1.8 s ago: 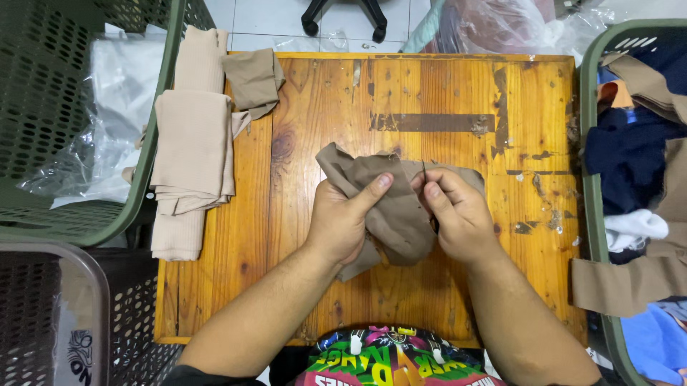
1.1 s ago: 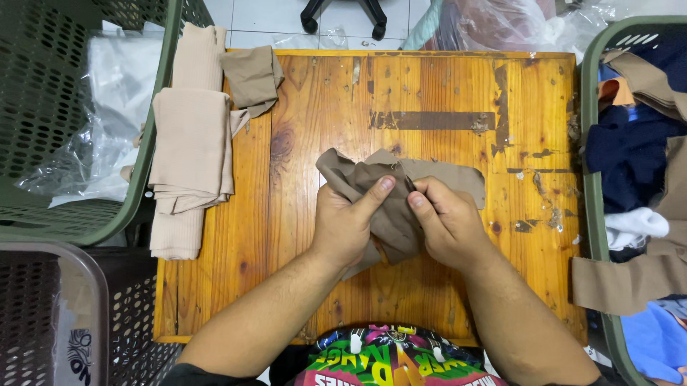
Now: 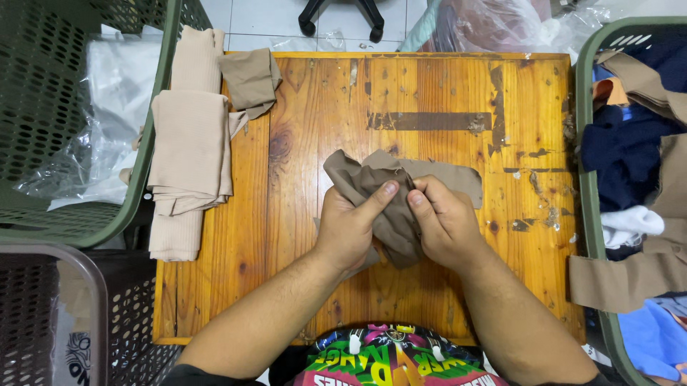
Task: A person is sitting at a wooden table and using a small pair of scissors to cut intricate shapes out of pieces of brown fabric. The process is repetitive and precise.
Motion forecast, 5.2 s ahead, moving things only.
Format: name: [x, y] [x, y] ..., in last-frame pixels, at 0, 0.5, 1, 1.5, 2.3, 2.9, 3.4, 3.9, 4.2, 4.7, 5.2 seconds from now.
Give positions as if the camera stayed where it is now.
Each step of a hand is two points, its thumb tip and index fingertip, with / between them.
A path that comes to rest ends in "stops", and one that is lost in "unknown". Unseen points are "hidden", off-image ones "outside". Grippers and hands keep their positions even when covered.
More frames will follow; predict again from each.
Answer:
small black thread snips: [411, 184] [413, 182] [415, 182] [413, 183] [425, 181] [421, 190] [410, 193] [419, 185] [414, 197] [451, 177] [448, 180]
large brown fabric piece: [386, 204] [387, 204] [388, 204] [388, 204] [390, 213] [367, 195] [366, 193] [366, 192] [374, 200] [388, 189] [366, 185]
left hand: [396, 186]/[395, 171] [396, 187]/[394, 173] [397, 188]/[395, 173] [398, 187]/[394, 173] [405, 192]/[399, 181] [385, 185]/[383, 187] [389, 187]/[385, 183] [386, 181]/[382, 175] [347, 150]/[358, 149] [409, 197]/[394, 164] [365, 163]/[361, 142]
right hand: [419, 189]/[405, 198] [418, 187]/[406, 192] [424, 186]/[410, 198] [419, 187]/[407, 196] [420, 185]/[417, 188] [417, 191]/[409, 191] [411, 197]/[405, 197] [420, 185]/[408, 189] [383, 241]/[395, 186] [423, 178]/[428, 170] [419, 191]/[421, 159]

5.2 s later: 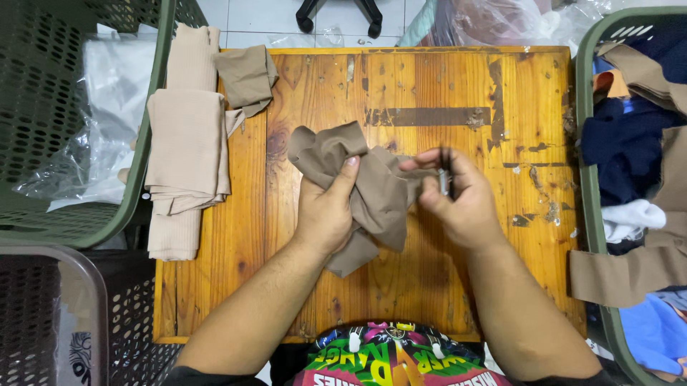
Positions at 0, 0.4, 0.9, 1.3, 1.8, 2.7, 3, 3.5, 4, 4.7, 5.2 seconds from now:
small black thread snips: [445, 176] [441, 182] [442, 174] [441, 182] [443, 187] [449, 173] [460, 178] [473, 167] [467, 191] [459, 182] [488, 169]
large brown fabric piece: [363, 182] [379, 182] [375, 184] [382, 183] [382, 181] [366, 171] [381, 183] [377, 167] [380, 181] [379, 202] [396, 241]
left hand: [361, 159]/[357, 138] [418, 220]/[389, 162] [394, 193]/[391, 163] [405, 217]/[390, 168] [399, 218]/[388, 165] [391, 193]/[380, 158] [390, 211]/[387, 173] [377, 189]/[374, 163] [331, 148]/[331, 150] [353, 179]/[344, 165] [378, 229]/[382, 230]
right hand: [416, 187]/[418, 155] [413, 182]/[418, 177] [427, 181]/[417, 165] [415, 184]/[418, 184] [412, 196]/[417, 192] [427, 185]/[416, 164] [423, 183]/[432, 173] [432, 174]/[447, 154] [418, 188]/[435, 180] [415, 194]/[433, 150] [437, 175]/[446, 133]

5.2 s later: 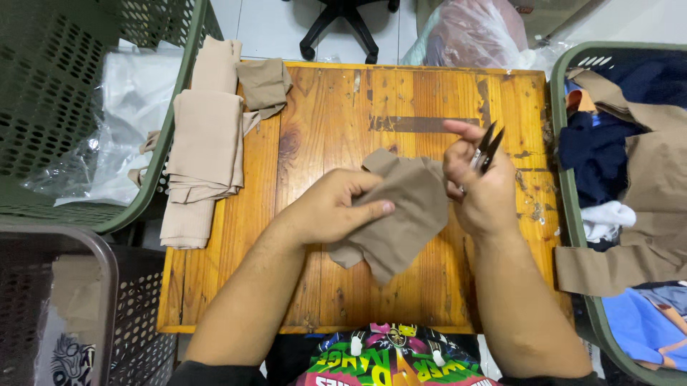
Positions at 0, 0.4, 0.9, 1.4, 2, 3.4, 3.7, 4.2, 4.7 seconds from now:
small black thread snips: [484, 152] [453, 176] [475, 175] [462, 157] [416, 186] [428, 182] [432, 180] [426, 186] [404, 205]
large brown fabric piece: [406, 212] [395, 180] [401, 198] [380, 178] [266, 88] stops
small brown fabric scrap: [346, 252] [346, 252] [346, 252] [346, 252] [346, 252] [380, 190] [380, 185] [383, 185] [369, 197]
left hand: [388, 206]/[391, 207] [380, 177]/[387, 150] [352, 188]/[377, 188] [356, 196]/[365, 173] [281, 117]/[258, 96] [371, 163]/[374, 165] [367, 165]/[360, 145] [379, 168]/[376, 125] [363, 159]/[374, 151]
right hand: [440, 157]/[447, 124] [405, 180]/[409, 155] [459, 188]/[442, 166] [425, 166]/[434, 130] [389, 196]/[392, 154] [388, 195]/[405, 151] [392, 193]/[411, 148] [397, 193]/[397, 167] [384, 224]/[384, 181]

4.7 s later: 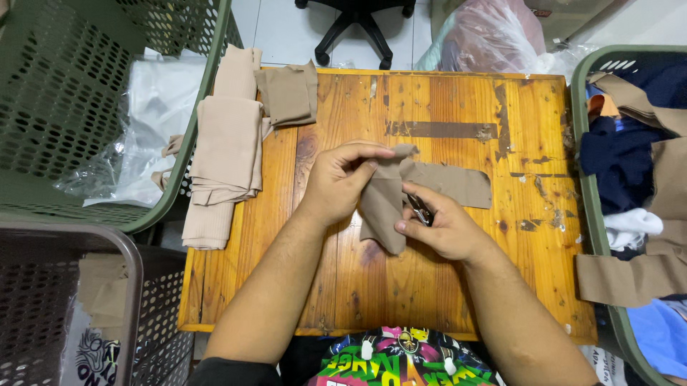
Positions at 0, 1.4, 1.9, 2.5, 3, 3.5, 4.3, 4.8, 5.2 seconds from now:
small black thread snips: [420, 209] [446, 184] [427, 182] [453, 183] [458, 186] [443, 190] [455, 192] [442, 187] [438, 202]
small brown fabric scrap: [384, 200] [162, 160] stops
brown fabric strip: [442, 182] [381, 196] [405, 187] [446, 196] [425, 196] [407, 186] [411, 190] [375, 208] [340, 193]
left hand: [379, 163]/[391, 155] [207, 144]/[173, 129] [367, 178]/[384, 164] [420, 185]/[406, 139] [336, 139]/[333, 128] [402, 168]/[399, 159] [395, 186]/[395, 191] [369, 158]/[380, 140] [389, 203]/[361, 139]
right hand: [399, 228]/[399, 185] [421, 183]/[418, 176] [418, 196]/[419, 179] [426, 179]/[427, 170] [425, 187]/[428, 178] [411, 191]/[412, 176] [423, 205]/[432, 154] [416, 223]/[419, 136] [401, 213]/[406, 183]

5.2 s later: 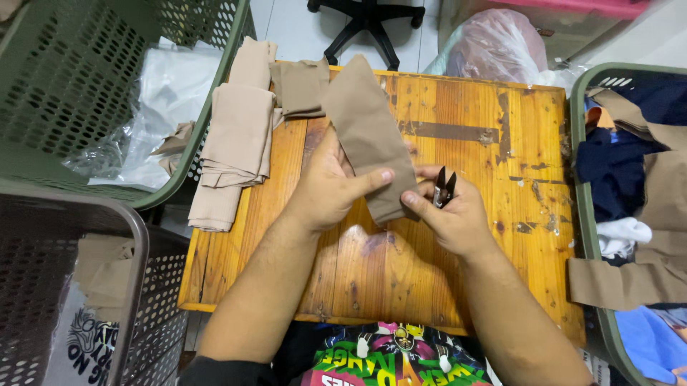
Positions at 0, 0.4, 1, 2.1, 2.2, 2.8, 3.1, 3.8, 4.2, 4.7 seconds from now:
small black thread snips: [443, 189] [420, 172] [415, 166] [404, 181] [406, 184] [409, 190] [407, 178] [403, 182] stops
brown fabric strip: [370, 139] [354, 134] [361, 152] [342, 138] [340, 138] [357, 144] stops
left hand: [399, 181]/[377, 120] [396, 181]/[372, 140] [380, 163]/[371, 140] [376, 166]/[332, 126] [378, 167]/[333, 126] [388, 169]/[356, 132] [378, 162]/[354, 139] [386, 163]/[355, 138] [386, 164]/[355, 139] [385, 163]/[351, 135]
right hand: [407, 197]/[413, 170] [431, 173]/[404, 162] [390, 171]/[399, 175] [413, 173]/[386, 166] [413, 176]/[390, 170] [415, 182]/[405, 175] [415, 179]/[403, 171] [412, 187]/[403, 179] stops

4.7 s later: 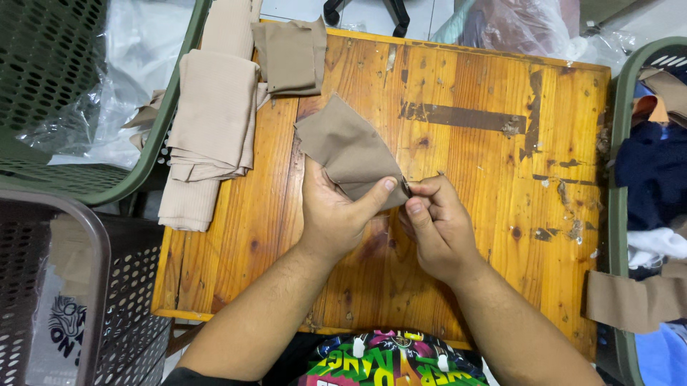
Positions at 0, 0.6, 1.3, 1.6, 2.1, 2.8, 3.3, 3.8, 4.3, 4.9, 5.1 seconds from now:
brown fabric strip: [350, 149] [350, 150] [350, 152] [351, 154] [353, 154] [354, 155] [352, 160] [350, 158] [358, 160] [366, 163] [368, 165]
left hand: [390, 176]/[348, 137] [397, 183]/[352, 140] [395, 183]/[357, 144] [393, 180]/[358, 149] [401, 193]/[368, 159] [390, 184]/[364, 150] [394, 188]/[369, 157] [395, 186]/[373, 155] [404, 194]/[383, 163] [409, 203]/[393, 173] [408, 198]/[393, 166]
right hand: [418, 200]/[408, 192] [426, 198]/[417, 187] [422, 197]/[414, 189] [424, 195]/[413, 188] [426, 197]/[416, 189] [423, 197]/[411, 192] [432, 198]/[421, 191] [424, 200]/[415, 194] [429, 198]/[419, 191] stops

